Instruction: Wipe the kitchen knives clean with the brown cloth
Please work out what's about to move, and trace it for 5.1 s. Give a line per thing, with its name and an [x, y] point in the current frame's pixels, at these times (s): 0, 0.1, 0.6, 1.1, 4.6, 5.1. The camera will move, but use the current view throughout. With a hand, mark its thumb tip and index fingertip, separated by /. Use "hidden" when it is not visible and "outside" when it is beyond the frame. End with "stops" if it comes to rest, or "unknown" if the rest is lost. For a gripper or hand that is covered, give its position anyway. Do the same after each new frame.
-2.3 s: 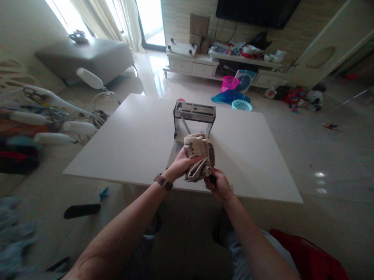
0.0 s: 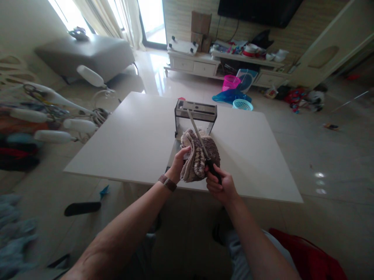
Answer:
brown and beige cloth: [199, 156] [199, 156] [199, 154] [200, 154] [181, 144] [185, 147]
black-handled sharpening steel: [203, 148] [205, 146] [203, 147] [202, 152] [192, 155] [189, 157]
left hand: [191, 146]/[201, 147] [191, 145]/[201, 147] [197, 150]/[201, 148] [206, 155]/[199, 145] [184, 138]/[180, 135] unknown
right hand: [213, 164]/[207, 170] [214, 164]/[208, 171] [209, 166]/[210, 167] [208, 170]/[207, 170] [201, 168]/[200, 170] [201, 171]/[199, 173]

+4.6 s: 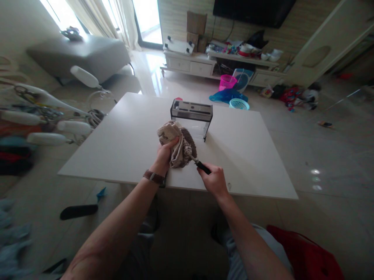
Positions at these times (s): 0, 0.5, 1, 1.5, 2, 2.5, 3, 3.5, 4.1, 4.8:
brown and beige cloth: [177, 144] [181, 147] [185, 149] [188, 152] stops

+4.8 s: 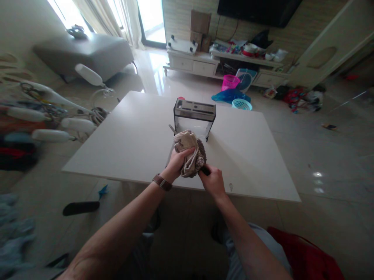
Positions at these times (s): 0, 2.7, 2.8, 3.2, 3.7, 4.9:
brown and beige cloth: [190, 152] hidden hidden [193, 154] [190, 151] [155, 135]
right hand: [198, 169]/[197, 172] [199, 171]/[197, 174] [199, 171]/[197, 173] [205, 169]/[203, 168] [205, 165]/[202, 162] [202, 170]/[200, 171]

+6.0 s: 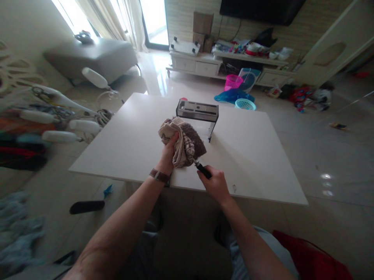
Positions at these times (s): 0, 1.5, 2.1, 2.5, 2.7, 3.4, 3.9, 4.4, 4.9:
brown and beige cloth: hidden [158, 136] [190, 148] [195, 152] [197, 152] [188, 146] [190, 149] [192, 149] [199, 156]
black-handled sharpening steel: [190, 156] [187, 155] [192, 149] [195, 152] [197, 154] [193, 152] [193, 153] [194, 151] [198, 153]

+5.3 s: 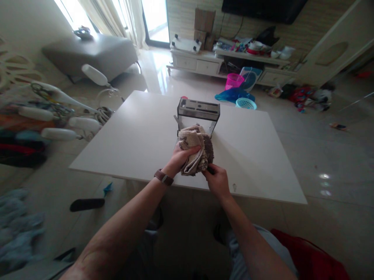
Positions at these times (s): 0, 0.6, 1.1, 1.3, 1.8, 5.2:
brown and beige cloth: [196, 149] [185, 143] [200, 155] [198, 152] [184, 143] [204, 167]
black-handled sharpening steel: [196, 149] [193, 156] [199, 154] [198, 152] [192, 154] [195, 141]
left hand: [201, 147]/[197, 140] [187, 138]/[184, 134] [206, 154]/[202, 146] [204, 151]/[199, 144] [188, 137]/[183, 133] [199, 146]/[205, 151]

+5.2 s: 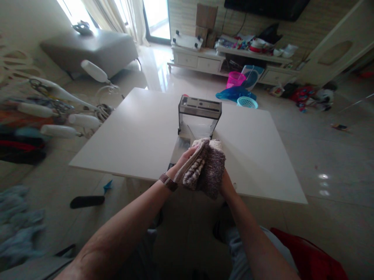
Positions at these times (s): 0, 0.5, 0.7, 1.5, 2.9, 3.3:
brown and beige cloth: [205, 166] [204, 164] [206, 166] [234, 158] [214, 161] [235, 155]
black-handled sharpening steel: [196, 140] [189, 138] [189, 138] [189, 138] [205, 192] [218, 170]
right hand: [208, 166]/[209, 171] [217, 160]/[210, 161] [210, 166]/[209, 163] [239, 157]/[241, 153] [217, 163]/[217, 160] [237, 157]/[237, 154]

